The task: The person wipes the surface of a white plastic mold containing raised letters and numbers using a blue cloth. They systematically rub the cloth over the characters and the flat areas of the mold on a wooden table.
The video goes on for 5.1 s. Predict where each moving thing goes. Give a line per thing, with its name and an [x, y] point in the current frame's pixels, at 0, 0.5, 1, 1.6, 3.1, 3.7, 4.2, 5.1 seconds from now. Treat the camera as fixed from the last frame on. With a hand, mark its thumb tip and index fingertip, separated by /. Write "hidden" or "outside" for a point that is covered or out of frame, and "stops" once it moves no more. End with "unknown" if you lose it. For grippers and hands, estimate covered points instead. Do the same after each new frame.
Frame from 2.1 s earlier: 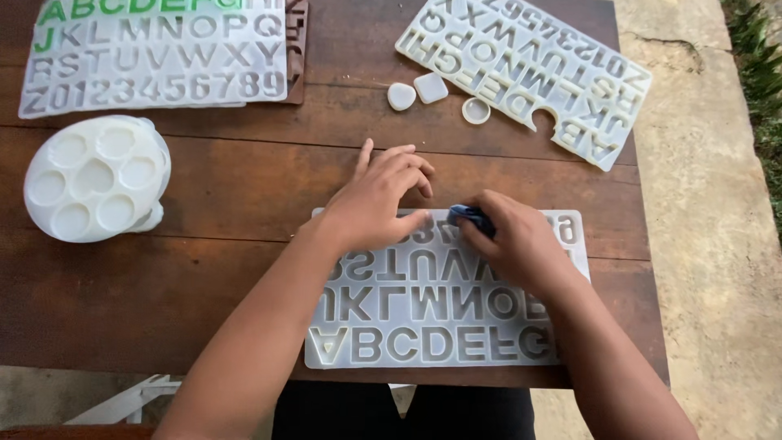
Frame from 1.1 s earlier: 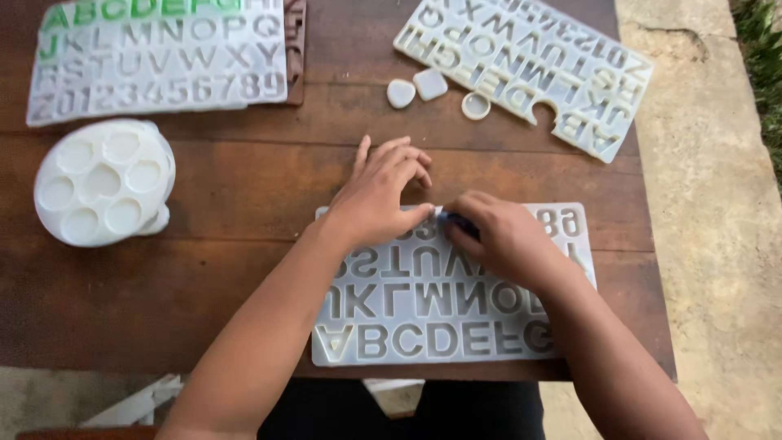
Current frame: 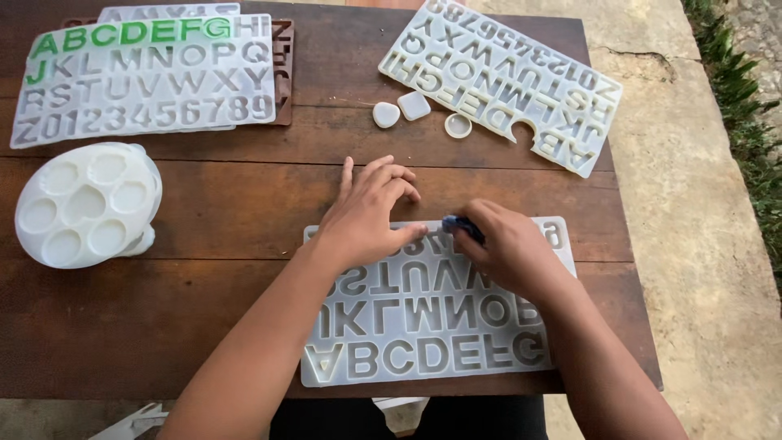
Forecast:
blue cloth: [462, 226] [486, 220] [465, 233] [479, 236] [487, 234] [501, 247] [509, 234] [496, 198]
left hand: [424, 231]/[414, 207] [421, 231]/[414, 208] [441, 246]/[436, 228] [438, 236]/[432, 227] [459, 259]/[461, 237] [458, 259]/[466, 238] [461, 259]/[466, 240] [420, 248]/[419, 223]
right hand: [457, 237]/[460, 225] [479, 232]/[479, 213] [459, 242]/[460, 226] [473, 246]/[478, 235] [481, 242]/[483, 232] [494, 258]/[497, 253] [504, 245]/[503, 234] [489, 210]/[494, 188]

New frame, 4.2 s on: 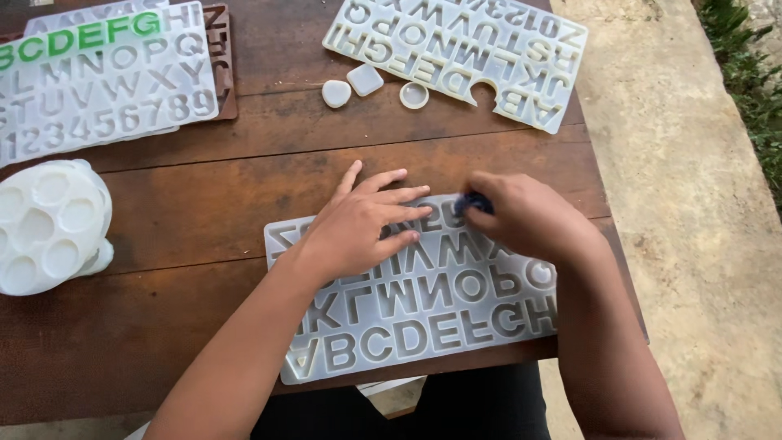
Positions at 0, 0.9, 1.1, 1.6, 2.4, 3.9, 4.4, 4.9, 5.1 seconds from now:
blue cloth: [473, 203] [456, 167] [437, 166] [454, 180] [471, 162] [475, 169] [490, 145] [477, 153] [488, 143]
white alphabet and number mold: [415, 282] [395, 274] [391, 272] [393, 270] stops
left hand: [423, 236]/[428, 214] [381, 228]/[379, 203] [409, 211]/[407, 182] [409, 204]/[415, 179] [408, 208]/[416, 180] [411, 216]/[439, 185] stops
right hand: [468, 215]/[468, 203] [450, 180]/[453, 156] [432, 178]/[434, 157] [453, 191]/[453, 175] [467, 176]/[469, 152] [466, 176]/[468, 160] [480, 154]/[481, 133] [475, 162]/[472, 143] [481, 151]/[481, 135]

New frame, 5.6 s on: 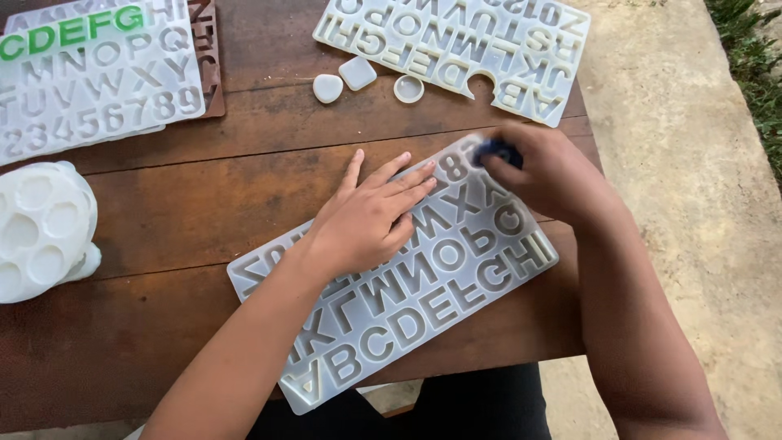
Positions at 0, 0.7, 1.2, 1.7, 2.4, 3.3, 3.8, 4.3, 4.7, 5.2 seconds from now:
blue cloth: [497, 154] [509, 163] [501, 187] [501, 178] [462, 192] [457, 189] [480, 201] [427, 214] [425, 203] [408, 215]
left hand: [406, 216]/[435, 183] [398, 221]/[432, 189] [459, 212]/[468, 171] [456, 210]/[468, 171] [436, 200]/[448, 179] [429, 206]/[444, 181] [420, 201]/[444, 178] [406, 194]/[407, 164] stops
right hand: [486, 166]/[486, 150] [494, 177]/[495, 160] [491, 198]/[499, 186] [493, 189]/[491, 175] [460, 207]/[464, 187] [452, 203]/[453, 177] [476, 213]/[478, 193] [430, 223]/[433, 210] [428, 216]/[436, 198] [415, 230]/[418, 212]

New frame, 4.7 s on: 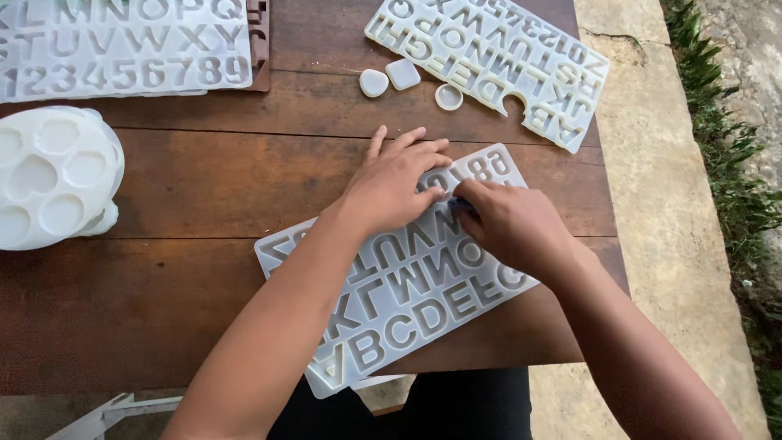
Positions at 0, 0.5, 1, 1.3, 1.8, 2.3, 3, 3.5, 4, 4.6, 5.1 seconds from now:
blue cloth: [459, 204] [441, 213] [449, 214] [449, 247] [468, 235] [419, 234] [439, 248] [404, 241] [398, 242] [399, 236] [393, 238]
left hand: [441, 192]/[445, 169] [442, 192]/[443, 168] [439, 191]/[442, 168] [440, 193]/[442, 168] [439, 193]/[442, 169] [419, 200]/[412, 153] [415, 200]/[412, 154] stops
right hand: [461, 216]/[470, 200] [447, 228]/[452, 211] [458, 221]/[455, 211] [455, 259]/[449, 248] [464, 244]/[462, 231] [421, 243]/[420, 232] [439, 257]/[445, 247] [416, 253]/[410, 248] [393, 251]/[396, 236] [400, 248]/[407, 236] [392, 249]/[400, 240]

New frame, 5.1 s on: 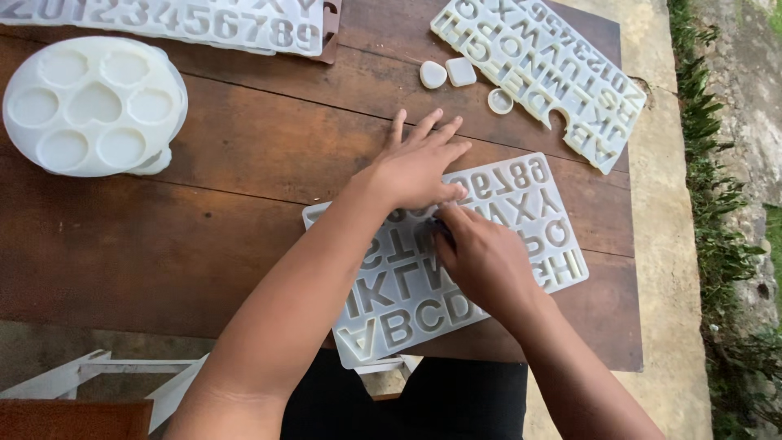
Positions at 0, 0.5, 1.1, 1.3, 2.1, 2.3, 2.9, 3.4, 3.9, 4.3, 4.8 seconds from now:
blue cloth: [440, 226] [418, 237] [429, 246] [421, 241] [403, 239] [411, 241] [422, 257] [421, 261] [419, 256] [429, 256] [406, 263]
left hand: [464, 191]/[465, 149] [466, 194]/[463, 142] [465, 192]/[461, 146] [466, 193]/[460, 145] [460, 157]/[457, 139] [458, 157]/[458, 142] [456, 158]/[458, 143] [455, 155]/[458, 139] [455, 154]/[457, 139] [454, 154]/[457, 139] [464, 109]/[471, 84]
right hand: [438, 236]/[445, 229] [427, 247]/[424, 236] [433, 255]/[439, 247] [421, 251]/[433, 238] [399, 247]/[404, 232] [403, 250]/[406, 239] [418, 266]/[422, 259] [419, 272]/[421, 260] [426, 263]/[436, 260] [426, 261]/[438, 255] [400, 268]/[406, 254]

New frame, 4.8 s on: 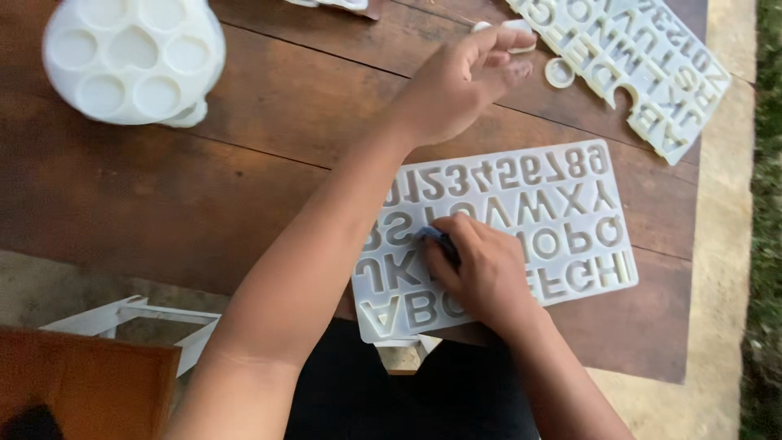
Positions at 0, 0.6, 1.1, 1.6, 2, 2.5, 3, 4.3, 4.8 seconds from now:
blue cloth: [437, 240] [379, 216] [395, 210] [403, 214] [404, 220] [393, 244] [408, 242] [448, 163] [433, 188]
white alphabet and number mold: [489, 238] [477, 231] [473, 230] [481, 233] [482, 238] [486, 239] [503, 238] [511, 210] [508, 209]
left hand: [524, 69]/[534, 41] [362, 233]/[361, 199] [357, 226]/[359, 198] [363, 229]/[363, 204] [369, 228]/[360, 207] [368, 233]/[359, 207] [373, 235]/[367, 206] [423, 125]/[405, 115] [426, 125]/[413, 94]
right hand: [430, 245]/[438, 230] [391, 221]/[389, 210] [400, 207]/[411, 214] [410, 224]/[415, 216] [405, 231]/[413, 219] [393, 255]/[391, 242] [414, 252]/[416, 242] [445, 172]/[445, 151] [434, 196]/[434, 184]

